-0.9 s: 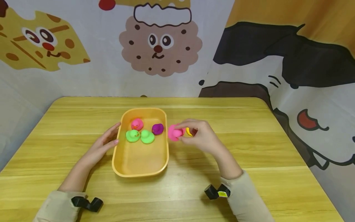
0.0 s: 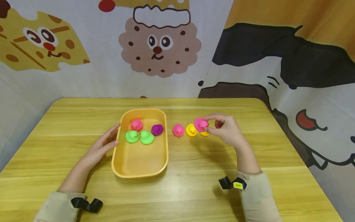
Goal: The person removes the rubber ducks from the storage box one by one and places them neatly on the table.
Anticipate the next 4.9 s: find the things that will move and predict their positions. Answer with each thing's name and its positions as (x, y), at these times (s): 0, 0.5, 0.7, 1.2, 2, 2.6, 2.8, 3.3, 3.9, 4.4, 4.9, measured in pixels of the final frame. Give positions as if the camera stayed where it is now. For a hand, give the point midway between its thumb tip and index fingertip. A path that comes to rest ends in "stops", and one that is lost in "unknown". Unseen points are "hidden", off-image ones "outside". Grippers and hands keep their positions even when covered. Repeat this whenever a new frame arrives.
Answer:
pink rubber duck: (201, 125) (210, 124) (213, 124) (216, 126) (217, 128) stops
right hand: (205, 125) (214, 123) (216, 123) (220, 125) (221, 128) (221, 129) (221, 129) (221, 121) (212, 117) (197, 120) (176, 125)

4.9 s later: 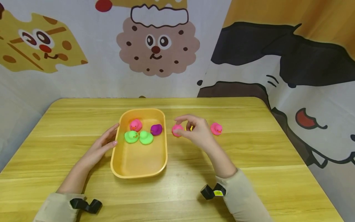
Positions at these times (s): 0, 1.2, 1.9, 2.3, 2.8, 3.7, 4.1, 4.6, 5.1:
green rubber duck: (146, 138) (146, 138) (146, 138) (146, 138) (146, 138) (145, 138) (146, 135) (151, 130) (159, 131)
right hand: (175, 126) (143, 131) (142, 134) (142, 137) (143, 137) (141, 135) (144, 132) (151, 127) (160, 127)

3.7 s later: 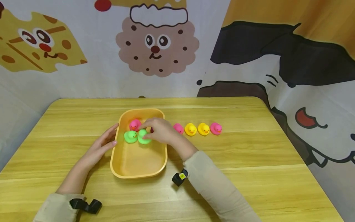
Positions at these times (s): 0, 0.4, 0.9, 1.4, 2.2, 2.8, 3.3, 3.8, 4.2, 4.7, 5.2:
green rubber duck: (144, 137) (145, 134) (150, 129) (158, 130) (180, 126) (195, 125) (206, 121) (218, 114) (226, 115) (231, 118) (230, 122)
right hand: (140, 134) (143, 131) (150, 126) (159, 127) (180, 123) (195, 123) (207, 121) (222, 114) (230, 115) (233, 118) (233, 121)

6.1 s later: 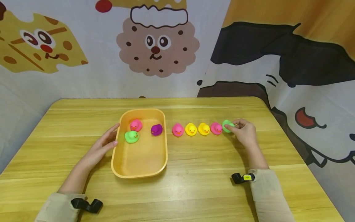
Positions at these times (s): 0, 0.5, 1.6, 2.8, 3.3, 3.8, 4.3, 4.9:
right hand: (230, 125) (229, 126) (230, 127) (233, 117) (230, 114) (210, 114) (183, 118) (154, 127)

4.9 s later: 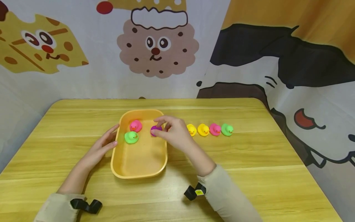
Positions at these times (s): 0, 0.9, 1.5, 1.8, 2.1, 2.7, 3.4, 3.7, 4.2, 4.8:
green rubber duck: (131, 138) (131, 138) (131, 138) (131, 137) (131, 137) (131, 134) (134, 133) (136, 131) (142, 130) (160, 125)
right hand: (154, 127) (134, 134) (132, 134) (131, 135) (131, 135) (131, 134) (134, 132) (136, 131) (143, 130) (162, 126)

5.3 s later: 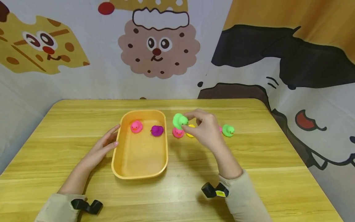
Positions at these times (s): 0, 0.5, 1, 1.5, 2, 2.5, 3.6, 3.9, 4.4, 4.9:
green rubber duck: (180, 121) (200, 117) (221, 117) (233, 119) (239, 121) (242, 124) (241, 129) stops
right hand: (183, 122) (204, 118) (226, 117) (238, 119) (244, 120) (248, 123) (246, 127) (245, 128) (245, 129) (246, 123)

